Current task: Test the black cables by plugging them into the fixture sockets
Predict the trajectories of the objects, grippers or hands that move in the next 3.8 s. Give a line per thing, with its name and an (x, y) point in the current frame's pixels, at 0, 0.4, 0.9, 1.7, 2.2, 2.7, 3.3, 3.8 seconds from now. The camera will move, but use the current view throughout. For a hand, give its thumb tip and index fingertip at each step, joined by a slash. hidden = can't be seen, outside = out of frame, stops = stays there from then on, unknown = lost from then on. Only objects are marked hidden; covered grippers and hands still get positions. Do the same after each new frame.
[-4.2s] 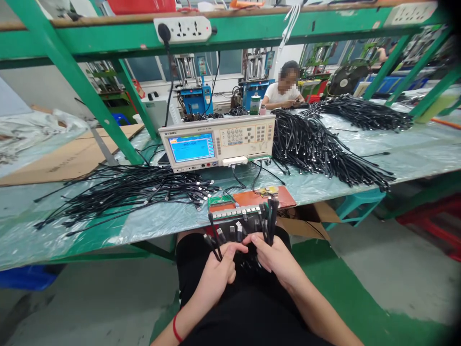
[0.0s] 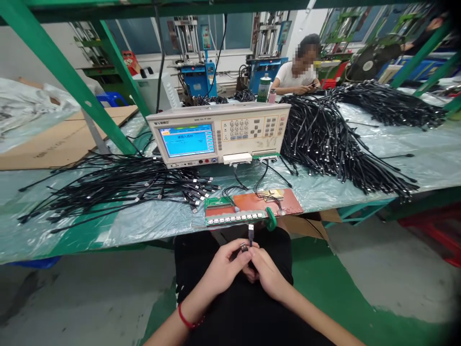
black USB cable: (251, 242) (269, 238) (251, 230) (258, 246) (299, 281) (326, 262) (283, 222) (283, 221)
black USB cable: (243, 250) (220, 230) (238, 234) stops
left hand: (255, 252)/(260, 248) (232, 226)/(236, 232) (254, 226)/(258, 235) (252, 225)/(254, 234) (253, 221)/(254, 231) (254, 223)/(255, 229) (253, 227)/(253, 232) (253, 227)/(251, 232)
right hand: (247, 247)/(250, 274) (261, 242)/(252, 252) (252, 237)/(253, 257) (264, 258)/(261, 272) unknown

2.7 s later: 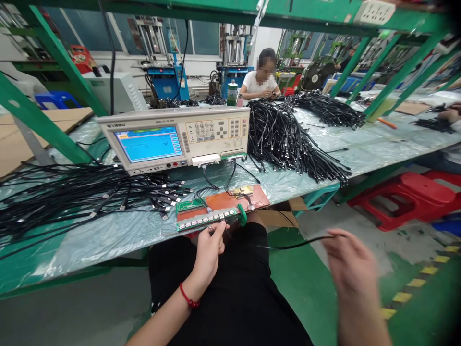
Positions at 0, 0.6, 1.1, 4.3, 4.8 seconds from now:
black USB cable: (288, 246) (254, 216) (253, 215) (274, 257) (288, 263)
black USB cable: (211, 232) (214, 231) (213, 232) (251, 239) (262, 237)
left hand: (226, 221)/(228, 228) (225, 225)/(227, 230) (225, 225)/(226, 231) (268, 241)/(268, 243) (281, 239)/(281, 244)
right hand: (328, 234)/(313, 232) (253, 213)/(254, 226) (252, 212)/(255, 226) unknown

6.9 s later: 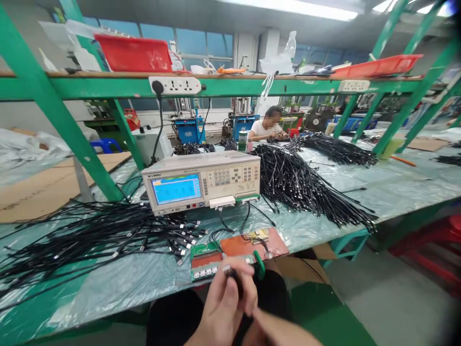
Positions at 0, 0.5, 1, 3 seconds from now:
black USB cable: (233, 279) (280, 327) (295, 300) (299, 320)
right hand: (253, 313)/(236, 345) (300, 292)/(303, 315) (299, 284)/(287, 300) (282, 270)/(280, 281)

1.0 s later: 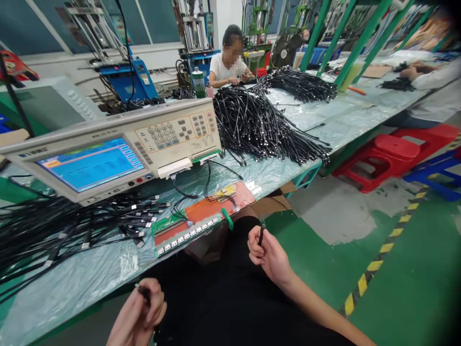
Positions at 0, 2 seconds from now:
black USB cable: (259, 242) (264, 253)
left hand: (149, 284)/(160, 284) (208, 242)/(217, 251)
right hand: (262, 228)/(253, 243) (250, 217)/(249, 225)

